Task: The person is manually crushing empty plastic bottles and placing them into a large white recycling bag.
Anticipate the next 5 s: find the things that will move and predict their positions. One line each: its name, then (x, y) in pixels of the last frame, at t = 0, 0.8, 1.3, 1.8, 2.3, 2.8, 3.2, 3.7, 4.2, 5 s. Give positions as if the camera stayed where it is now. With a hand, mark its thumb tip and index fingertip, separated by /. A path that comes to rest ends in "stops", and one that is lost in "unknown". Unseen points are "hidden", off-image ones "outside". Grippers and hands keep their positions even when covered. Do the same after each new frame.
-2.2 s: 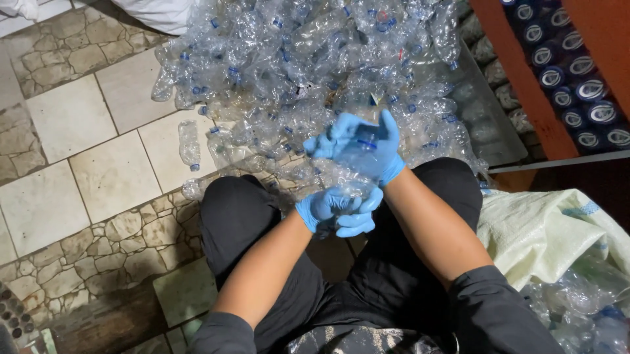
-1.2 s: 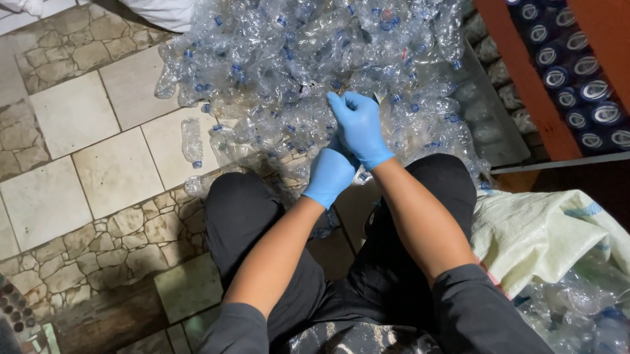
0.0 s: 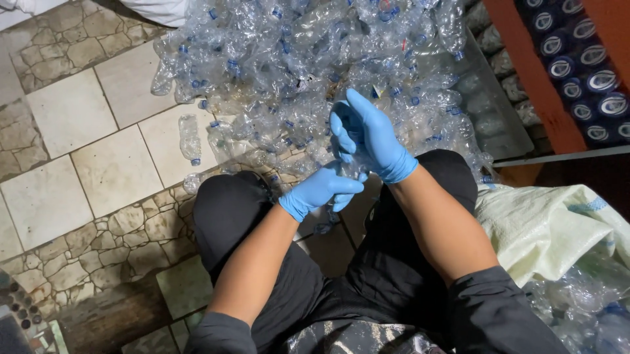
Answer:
clear plastic bottle with blue neck ring: (350, 159) (326, 140) (324, 138) (454, 114) outside hidden hidden hidden hidden hidden
left hand: (364, 186)/(354, 189) (332, 161)/(332, 161) (337, 143)/(338, 143) (318, 131)/(331, 128) (333, 149)/(330, 151) (335, 161)/(329, 161) (334, 155)/(332, 153) (313, 111)/(317, 101) (317, 138)/(309, 134) (318, 136)/(311, 130)
right hand: (356, 87)/(336, 129) (317, 93)/(321, 119) (319, 131)/(309, 105) (460, 84)/(466, 49) outside outside outside (474, 108)/(466, 89) (366, 113)/(366, 104) (376, 107)/(375, 105)

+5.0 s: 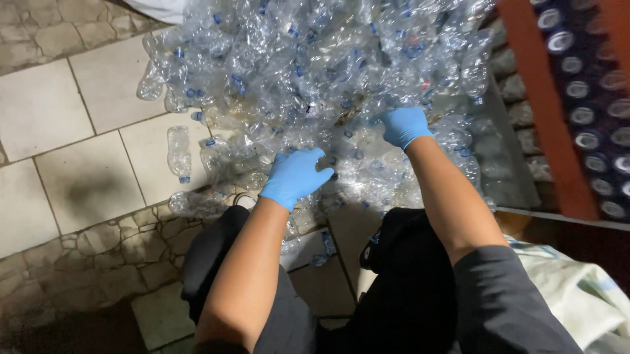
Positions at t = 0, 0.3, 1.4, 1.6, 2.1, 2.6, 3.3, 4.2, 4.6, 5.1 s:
clear plastic bottle with blue neck ring: hidden (358, 130) (368, 225) (369, 217) (354, 224) (358, 269) (356, 244) (358, 271) (355, 284) (357, 268)
left hand: (332, 170)/(322, 158) (349, 137)/(343, 134) (370, 240)/(373, 233) (383, 241)/(378, 221) (366, 243)/(372, 238) (377, 266)/(375, 276) (376, 254)/(359, 268) (367, 300)/(362, 290) (370, 305)/(366, 300) (367, 286)/(365, 283)
right hand: (392, 129)/(391, 126) (371, 147)/(372, 131) (391, 178)/(370, 188) (387, 177)/(370, 187) (363, 194)/(355, 185) (360, 225)/(360, 228) (355, 198)/(342, 197) (375, 204)/(356, 238) (384, 207)/(354, 239) (395, 194)/(357, 215)

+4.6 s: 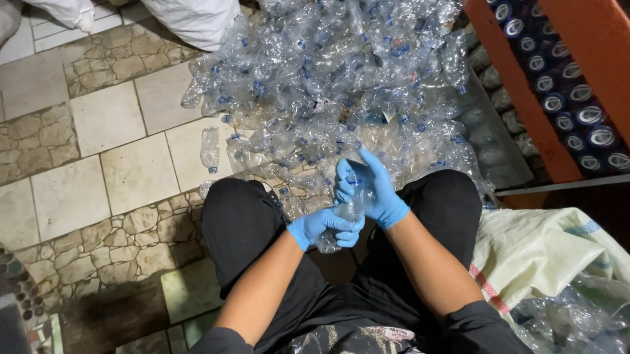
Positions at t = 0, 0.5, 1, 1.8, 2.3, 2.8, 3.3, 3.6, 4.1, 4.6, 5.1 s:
clear plastic bottle with blue neck ring: (345, 209) (349, 204) (338, 188) (357, 213) (348, 196) (341, 189) (336, 181) (339, 170) (351, 160) (487, 136) outside
left hand: (359, 226)/(356, 223) (359, 221)/(357, 219) (357, 199)/(358, 191) (349, 231)/(355, 234) (363, 211)/(352, 202) (349, 208)/(352, 199) (358, 196)/(356, 199) (354, 176)/(351, 186) (358, 185)/(344, 162) (356, 197)/(351, 182) (342, 203)/(337, 193)
right hand: (362, 145)/(343, 175) (371, 138)/(346, 163) (331, 145)/(331, 162) (400, 141)/(366, 183) (365, 132)/(349, 159) (332, 152)/(330, 156) (332, 147)/(327, 149) (356, 134)/(337, 130) (355, 147)/(359, 133) (487, 138)/(507, 114) outside

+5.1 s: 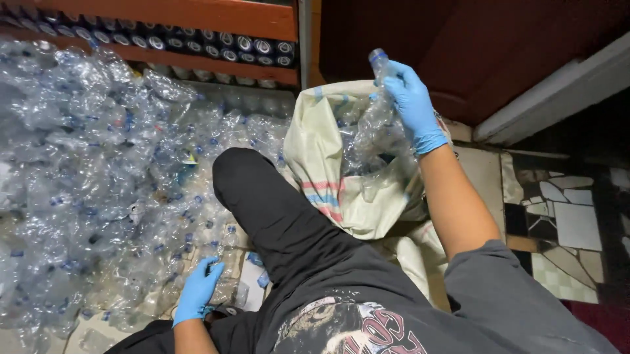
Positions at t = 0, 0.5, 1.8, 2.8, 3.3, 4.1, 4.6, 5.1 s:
clear plastic bottle with blue neck ring: hidden hidden hidden (164, 245) (193, 240) (183, 265) (191, 270) (190, 254)
left hand: (221, 267)/(216, 261) (212, 268)/(206, 264) (145, 268)/(145, 267) (168, 273)/(151, 246) (197, 245)/(208, 232) (194, 263)/(222, 253) (170, 272)/(213, 256) (221, 256)/(205, 242)
right hand: (387, 83)/(388, 65) (374, 88)/(375, 71) (263, 251)/(256, 244) (151, 200)/(148, 230) (147, 209)/(143, 225) (161, 223)/(145, 233) (151, 243)/(157, 244) (145, 231)/(153, 230)

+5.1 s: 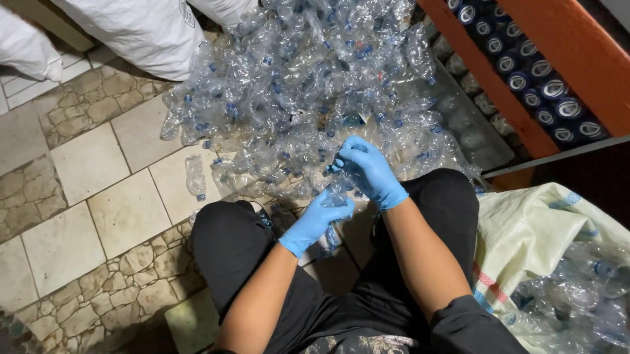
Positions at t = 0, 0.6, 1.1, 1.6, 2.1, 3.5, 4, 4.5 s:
clear plastic bottle with blue neck ring: (338, 192) (323, 192) (340, 218) (333, 190) (324, 188) (576, 178) outside (563, 271)
left hand: (349, 214)/(345, 190) (333, 203)/(332, 199) (346, 215)/(356, 227) (344, 208)/(345, 187) (320, 204)/(323, 206) (334, 205)/(337, 194) (335, 211)/(332, 203) (330, 213)/(327, 203)
right hand: (338, 149)/(343, 153) (311, 164)/(318, 163) (354, 171)/(312, 173) (323, 147)/(326, 156) (318, 154)/(321, 164) (601, 172)/(600, 147) outside (620, 255)/outside

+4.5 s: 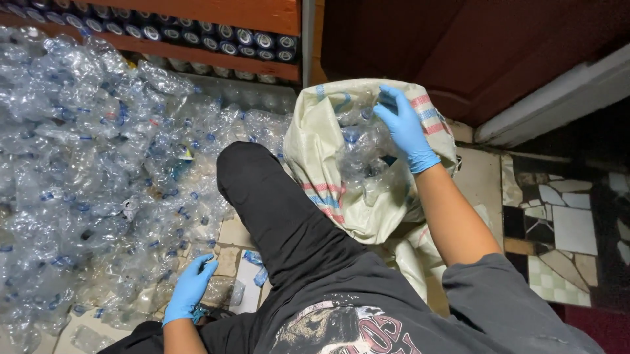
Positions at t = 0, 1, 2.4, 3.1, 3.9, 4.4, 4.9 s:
clear plastic bottle with blue neck ring: hidden hidden (117, 258) (183, 251) (169, 251) (189, 252) (190, 252)
left hand: (215, 264)/(211, 257) (125, 274)/(107, 267) (137, 261)/(140, 255) (211, 263)/(179, 241) (182, 252)/(187, 251) (220, 257)/(209, 240) (213, 255)/(216, 250)
right hand: (377, 111)/(382, 90) (217, 211)/(217, 202) (159, 249)/(167, 247) (160, 236)/(146, 228) (143, 245)/(143, 238) (142, 241)/(145, 239) (152, 244)/(166, 235)

